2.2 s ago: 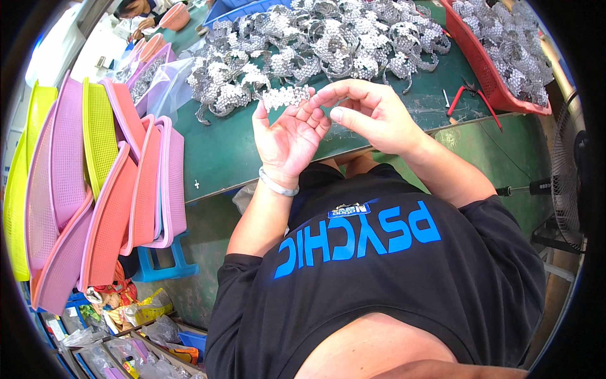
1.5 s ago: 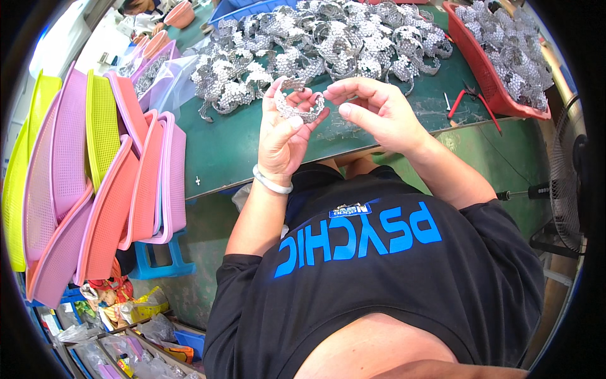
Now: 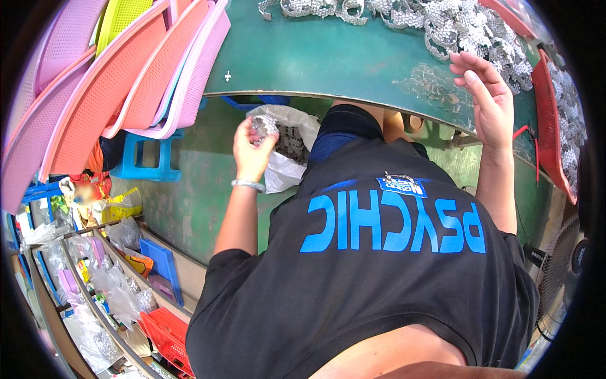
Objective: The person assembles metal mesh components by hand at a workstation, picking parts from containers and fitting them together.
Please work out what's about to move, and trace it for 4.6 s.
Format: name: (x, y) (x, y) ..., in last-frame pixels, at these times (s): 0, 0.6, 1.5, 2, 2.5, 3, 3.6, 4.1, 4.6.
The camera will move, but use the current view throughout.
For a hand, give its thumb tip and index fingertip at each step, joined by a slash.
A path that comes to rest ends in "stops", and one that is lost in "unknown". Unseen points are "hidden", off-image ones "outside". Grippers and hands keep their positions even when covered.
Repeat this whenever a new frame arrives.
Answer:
left hand: (274, 135)/(252, 118) (325, 135)/(320, 121) (360, 109)/(364, 86) outside outside outside outside outside outside
right hand: (470, 73)/(462, 53) (466, 41)/(468, 26) (451, 9)/outside (459, 7)/outside (478, 36)/(475, 10) (490, 56)/(486, 28) outside outside outside

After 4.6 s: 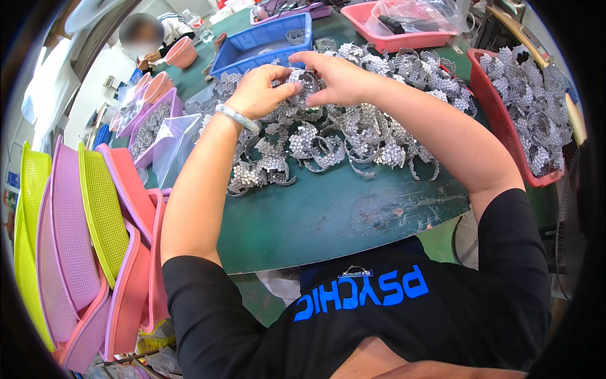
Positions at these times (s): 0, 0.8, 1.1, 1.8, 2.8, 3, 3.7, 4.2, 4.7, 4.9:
silver mesh cuff bracelet: (302, 83) (313, 76) (314, 78) (320, 76) (331, 72) (334, 69) (354, 77) (350, 115) (341, 139) (339, 147)
left hand: (296, 89)/(288, 73) (295, 103)/(285, 69) (284, 106)/(289, 92) (303, 84)/(309, 72) (306, 92)/(307, 89) (309, 88)/(310, 85) (318, 100)/(318, 90) (370, 147)/(344, 80) (367, 159)/(323, 110) (365, 167)/(321, 116)
right hand: (309, 103)/(293, 58) (326, 71)/(316, 60) (329, 72)/(318, 61) (337, 68)/(321, 60) (351, 76)/(339, 69) (356, 73)/(343, 63) (365, 86)/(351, 79) (361, 113)/(355, 111) (374, 143)/(346, 120) (374, 153)/(346, 125)

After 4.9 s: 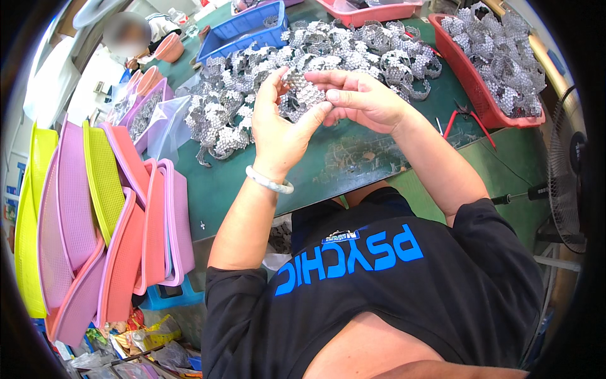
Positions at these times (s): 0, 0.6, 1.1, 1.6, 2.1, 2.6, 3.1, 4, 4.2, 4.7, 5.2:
silver mesh cuff bracelet: (301, 94) (304, 95) (304, 100) (302, 99) (296, 95) (288, 94) (286, 93) (286, 94) (289, 98) (281, 107) (282, 106)
left hand: (326, 107)/(284, 72) (316, 105)/(292, 82) (294, 103)/(302, 99) (286, 102)/(302, 98) (267, 100)/(272, 100) (258, 104)/(263, 102) (269, 105)/(273, 99) (277, 107)/(287, 98) (274, 109)/(293, 96) (255, 113)/(285, 99) (250, 114)/(286, 98)
right hand: (330, 92)/(307, 78) (337, 94)/(314, 83) (328, 106)/(314, 92) (325, 106)/(313, 94) (321, 107)/(313, 85) (319, 122)/(312, 88) (322, 127)/(310, 85) (326, 141)/(313, 99) (324, 139)/(318, 101) (320, 157)/(306, 125) (319, 155)/(302, 130)

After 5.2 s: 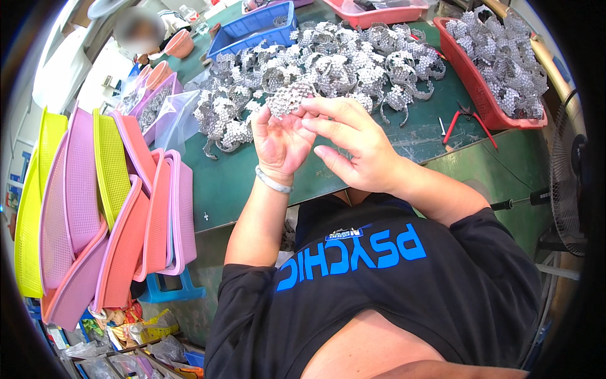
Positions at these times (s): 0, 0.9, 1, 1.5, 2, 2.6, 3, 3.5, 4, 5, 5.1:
silver mesh cuff bracelet: (289, 99) (310, 116) (310, 117) (311, 100) (308, 93) (304, 89) (302, 86) (295, 85) (288, 88) (287, 100) (285, 100)
left hand: (258, 106)/(293, 92) (296, 90)/(316, 104) (295, 88)/(317, 104) (279, 95)/(293, 92) (318, 111)/(270, 85) (297, 104)/(278, 100) (287, 101)/(281, 96) (285, 103)/(279, 95) (295, 103)/(285, 97) (267, 111)/(290, 96) (263, 112)/(288, 97)
right hand: (323, 147)/(307, 121) (313, 104)/(302, 96) (315, 106)/(303, 96) (326, 100)/(316, 71) (322, 105)/(327, 61) (328, 103)/(330, 61) (328, 107)/(331, 63) (328, 121)/(331, 65) (323, 134)/(317, 87) (323, 137)/(310, 118) (320, 143)/(307, 124)

